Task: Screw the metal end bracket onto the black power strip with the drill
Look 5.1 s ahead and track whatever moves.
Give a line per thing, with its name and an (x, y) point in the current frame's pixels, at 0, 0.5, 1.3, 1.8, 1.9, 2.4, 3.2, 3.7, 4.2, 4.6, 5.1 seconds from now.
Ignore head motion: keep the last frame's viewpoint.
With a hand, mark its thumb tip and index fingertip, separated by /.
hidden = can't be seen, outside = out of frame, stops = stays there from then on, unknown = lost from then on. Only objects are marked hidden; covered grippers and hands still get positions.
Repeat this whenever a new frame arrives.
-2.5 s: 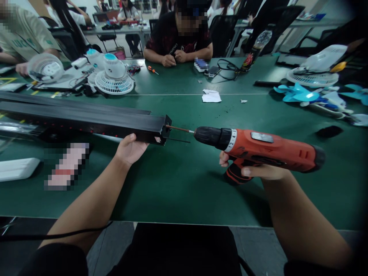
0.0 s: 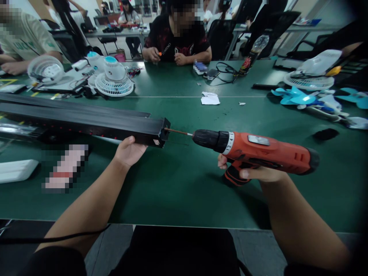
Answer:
right hand: (240, 177)/(223, 161) (241, 176)/(222, 160) (241, 177)/(223, 160) (241, 177)/(223, 161) (240, 176)/(223, 161) (240, 177)/(223, 161) (238, 176)/(223, 162) (240, 175)/(224, 160) (243, 179)/(223, 162) (244, 185)/(224, 169) (242, 177)/(223, 160)

